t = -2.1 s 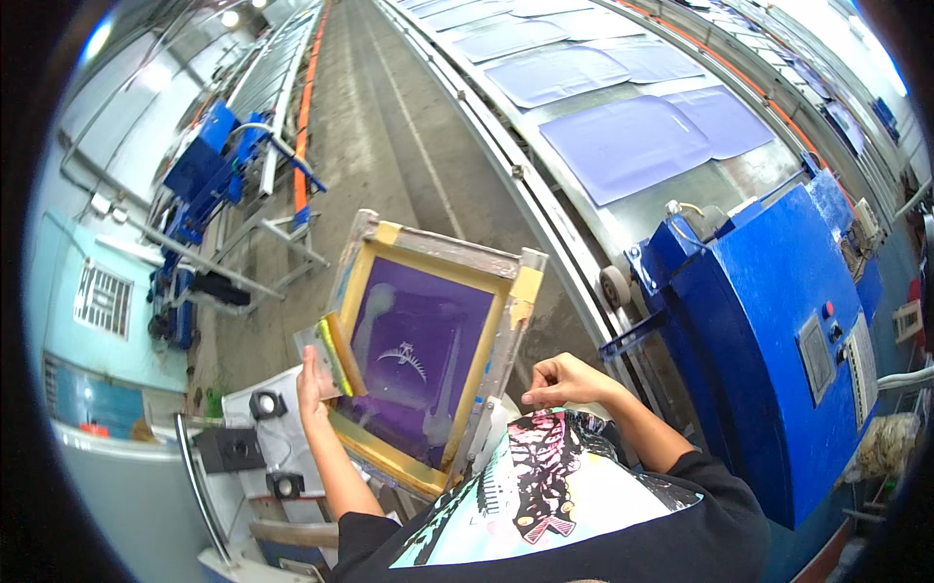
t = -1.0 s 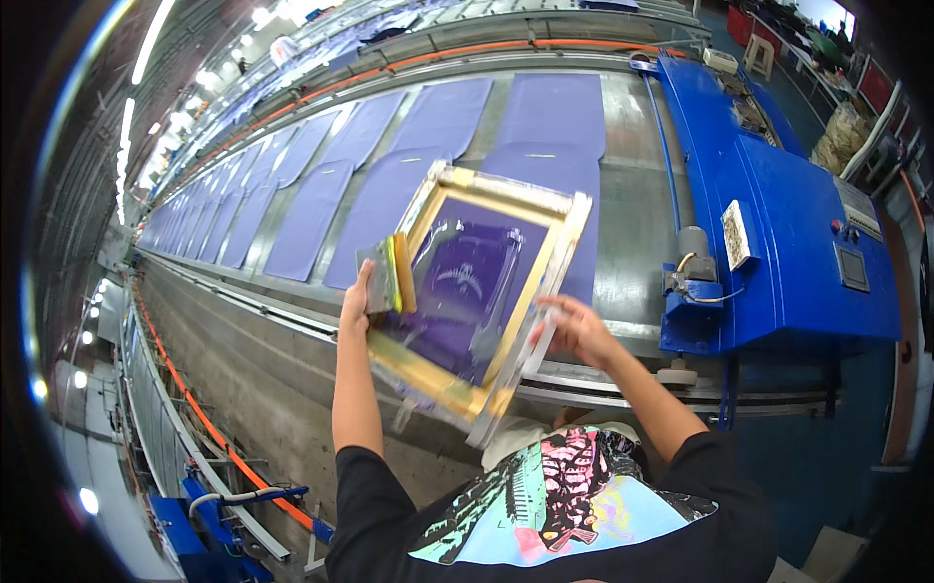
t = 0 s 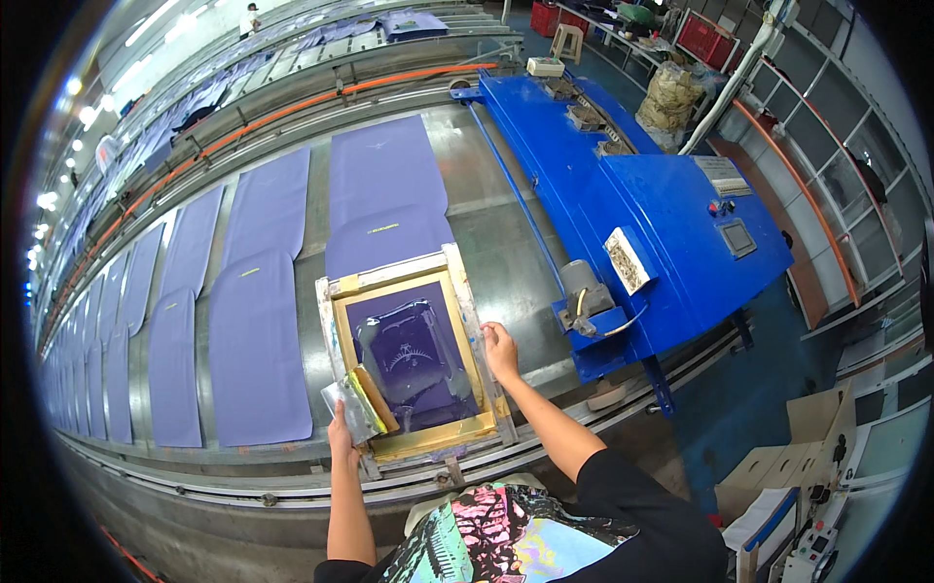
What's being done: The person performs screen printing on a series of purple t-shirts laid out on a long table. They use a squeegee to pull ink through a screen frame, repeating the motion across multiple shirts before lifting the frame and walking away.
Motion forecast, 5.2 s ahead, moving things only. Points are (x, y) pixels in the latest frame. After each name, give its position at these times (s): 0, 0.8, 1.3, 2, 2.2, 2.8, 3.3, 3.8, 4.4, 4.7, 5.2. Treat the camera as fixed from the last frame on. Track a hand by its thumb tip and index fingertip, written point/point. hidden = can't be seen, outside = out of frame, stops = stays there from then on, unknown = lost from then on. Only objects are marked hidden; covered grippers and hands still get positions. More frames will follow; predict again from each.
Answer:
screen printing frame with purple mesh: (412, 361) (421, 342) (427, 342) (436, 355) (425, 350) (444, 342) (370, 346) (376, 344) (371, 347) (374, 346) (402, 334)
metal-handled squeegee: (360, 405) (379, 292) (421, 311) (437, 367) (419, 305) (457, 398) (378, 402) (383, 425) (373, 371) (368, 305) (411, 379)
left hand: (337, 401)/(349, 400) (381, 312)/(369, 300) (396, 323)/(404, 311) (417, 372)/(430, 359) (401, 313)/(414, 301) (452, 415)/(456, 397) (367, 416)/(378, 395) (374, 438)/(386, 421) (358, 378)/(374, 366) (350, 317)/(364, 301) (399, 391)/(412, 374)
right hand: (486, 326)/(484, 326) (502, 307)/(499, 305) (510, 306)/(507, 304) (520, 320)/(517, 320) (511, 315)/(508, 314) (534, 294)/(531, 294) (460, 316)/(457, 313) (467, 312)/(465, 311) (465, 316)/(463, 314) (462, 316)/(460, 314) (489, 295)/(488, 293)

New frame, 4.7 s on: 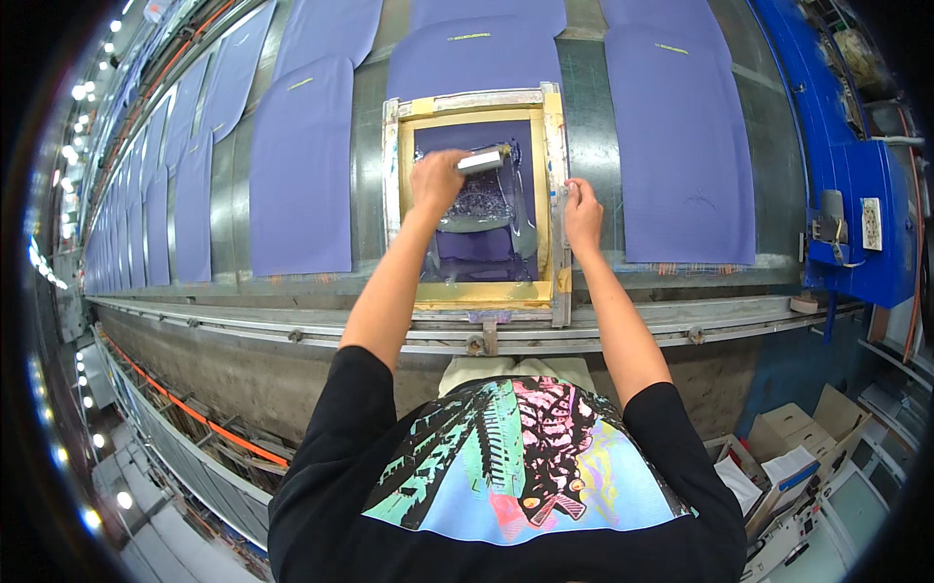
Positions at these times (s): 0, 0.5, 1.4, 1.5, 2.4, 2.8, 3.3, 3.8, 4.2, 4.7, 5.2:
screen printing frame with purple mesh: (476, 204) (504, 194) (472, 208) (471, 207) (472, 219) (501, 212) (550, 201) (454, 194) (428, 150) (416, 157) (451, 190)
metal-handled squeegee: (474, 162) (511, 241) (470, 285) (470, 275) (469, 173) (502, 249) (560, 263) (454, 265) (427, 140) (412, 194) (449, 200)
left hand: (453, 172)/(470, 157) (497, 252)/(513, 236) (459, 302)/(474, 281) (458, 289)/(475, 271) (453, 185)/(467, 166) (490, 256)/(508, 246) (545, 289)/(562, 256) (446, 293)/(457, 257) (407, 160)/(421, 139) (398, 199)/(416, 177) (434, 207)/(452, 193)
right hand: (573, 185)/(570, 183) (601, 169)/(598, 167) (567, 189)/(564, 187) (568, 190)/(565, 188) (565, 199)/(563, 198) (597, 190)/(593, 190) (659, 180)/(651, 177) (559, 177)/(554, 178) (520, 133)/(518, 134) (527, 135)/(523, 137) (561, 167)/(556, 167)

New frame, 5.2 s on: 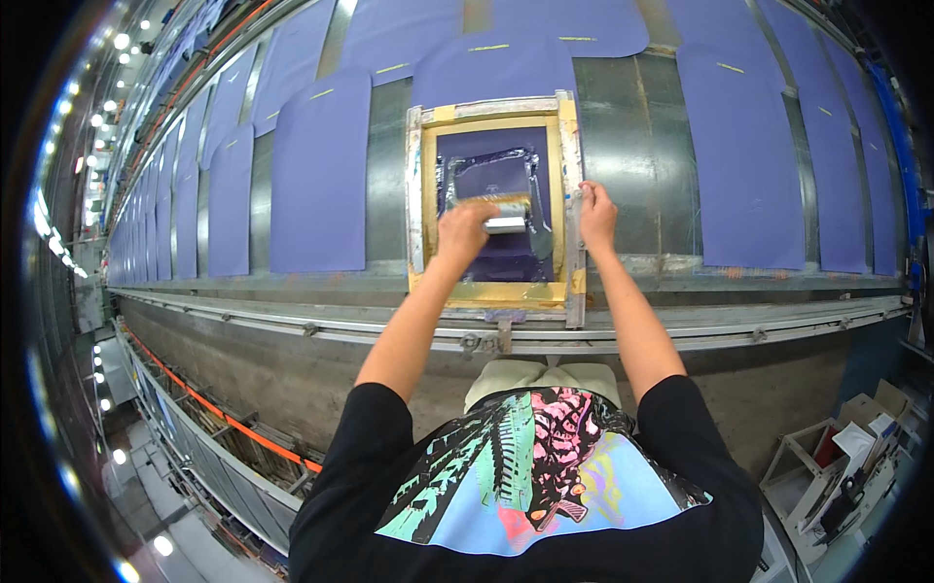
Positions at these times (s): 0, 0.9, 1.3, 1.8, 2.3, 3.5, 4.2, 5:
screen printing frame with purple mesh: (495, 207) (498, 212) (506, 207) (509, 204) (488, 203) (491, 212) (504, 216) (527, 209)
metal-handled squeegee: (493, 216) (504, 269) (501, 219) (508, 241) (487, 197) (493, 286) (505, 247) (533, 249)
left hand: (481, 221)/(496, 209) (494, 292)/(507, 267) (489, 233)/(502, 212) (496, 248)/(513, 235) (477, 204)/(489, 190) (482, 305)/(496, 282) (493, 258)/(509, 244) (524, 262)/(537, 242)
right hand: (587, 186)/(583, 186) (589, 188)/(585, 188) (602, 188)/(598, 187) (604, 184)/(599, 184) (580, 170)/(576, 170) (578, 189)/(575, 189) (594, 198)/(590, 196) (611, 173)/(609, 173)

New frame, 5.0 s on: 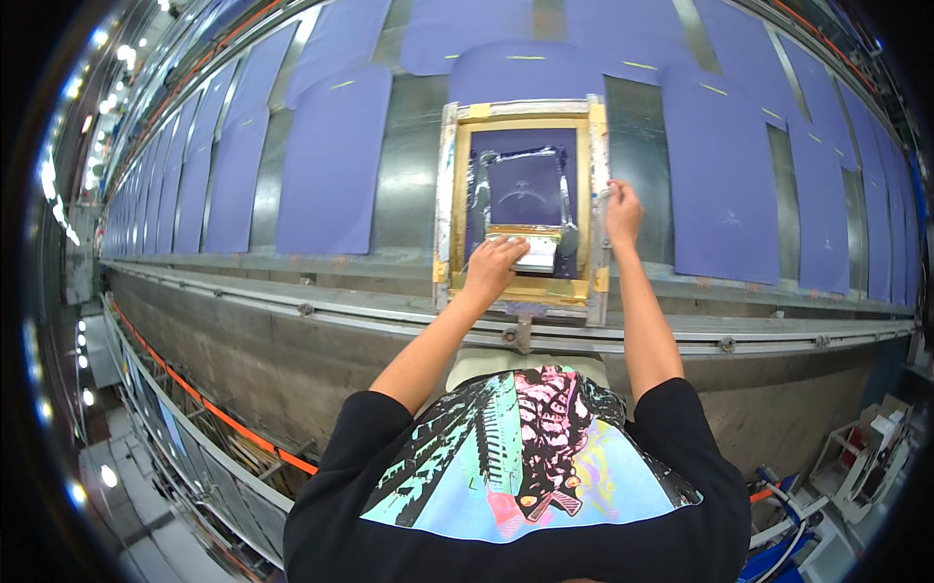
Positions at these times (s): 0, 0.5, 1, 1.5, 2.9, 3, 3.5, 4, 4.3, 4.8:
screen printing frame with purple mesh: (521, 206) (477, 197) (469, 192) (478, 202) (511, 200) (489, 193) (490, 196) (474, 191) (457, 195) (467, 167)
metal-handled squeegee: (522, 249) (476, 250) (459, 273) (479, 181) (516, 251) (490, 246) (488, 265) (476, 172) (454, 206) (467, 194)
left hand: (511, 261)/(527, 242) (462, 262)/(482, 242) (446, 290)/(467, 271) (462, 187)/(481, 176) (504, 272)/(520, 248) (482, 267)/(495, 242) (478, 289)/(493, 264) (458, 179)/(477, 169) (442, 214)/(455, 196) (456, 200)/(473, 191)
right hand: (616, 181)/(613, 180) (574, 185)/(570, 185) (567, 180)/(563, 179) (576, 188)/(572, 186) (607, 189)/(604, 186) (585, 184)/(582, 182) (587, 177)/(582, 176) (577, 179)/(574, 179) (552, 182)/(549, 181) (576, 146)/(573, 146)

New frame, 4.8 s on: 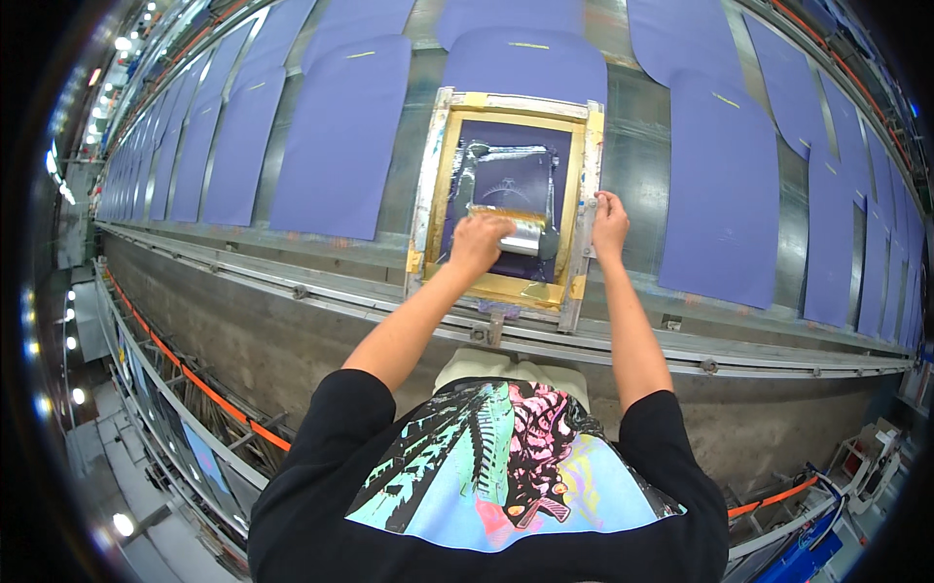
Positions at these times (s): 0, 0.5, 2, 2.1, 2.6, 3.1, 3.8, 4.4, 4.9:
screen printing frame with purple mesh: (505, 206) (516, 137) (550, 215) (545, 211) (613, 236) (585, 213) (576, 203) (557, 223) (585, 218)
metal-handled squeegee: (506, 232) (523, 225) (559, 146) (552, 154) (613, 297) (576, 280) (586, 149) (575, 159) (587, 276)
left hand: (496, 236)/(512, 229) (496, 253)/(530, 210) (536, 156)/(556, 138) (532, 161)/(553, 145) (593, 323)/(619, 297) (557, 305)/(584, 274) (566, 157)/(583, 142) (555, 165)/(572, 149) (567, 300)/(593, 274)
right hand: (603, 195)/(599, 195) (680, 131)/(670, 133) (677, 207)/(667, 205) (672, 200)/(662, 199) (723, 230)/(715, 227) (702, 218)/(692, 216) (693, 207)/(683, 206) (669, 223)/(660, 222) (702, 210)/(694, 209)

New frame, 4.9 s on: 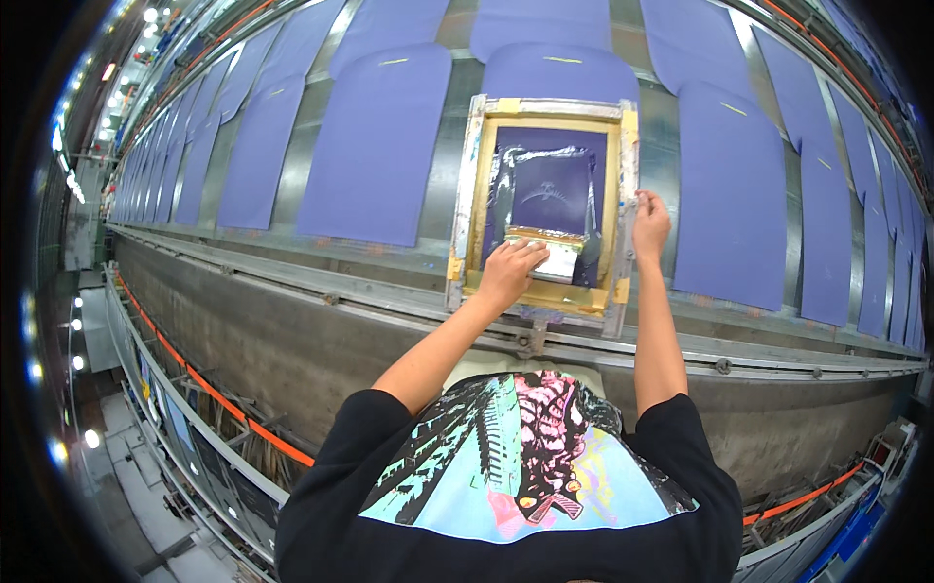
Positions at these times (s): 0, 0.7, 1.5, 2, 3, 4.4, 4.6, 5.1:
screen printing frame with purple mesh: (543, 208) (485, 196) (497, 174) (477, 198) (460, 202) (460, 201) (482, 191) (457, 184)
metal-handled squeegee: (541, 254) (479, 255) (494, 197) (481, 167) (459, 250) (467, 176) (483, 222) (467, 229)
left hand: (526, 273)/(545, 252) (467, 276)/(484, 256) (479, 205)/(499, 198) (468, 174)/(483, 160) (446, 270)/(459, 244) (454, 182)/(466, 172) (474, 228)/(487, 222) (456, 246)/(469, 226)
right hand: (643, 197)/(638, 196) (584, 189)/(579, 187) (594, 169)/(591, 170) (571, 184)/(568, 183) (553, 189)/(548, 187) (554, 186)/(551, 185) (582, 177)/(578, 177) (551, 159)/(550, 156)

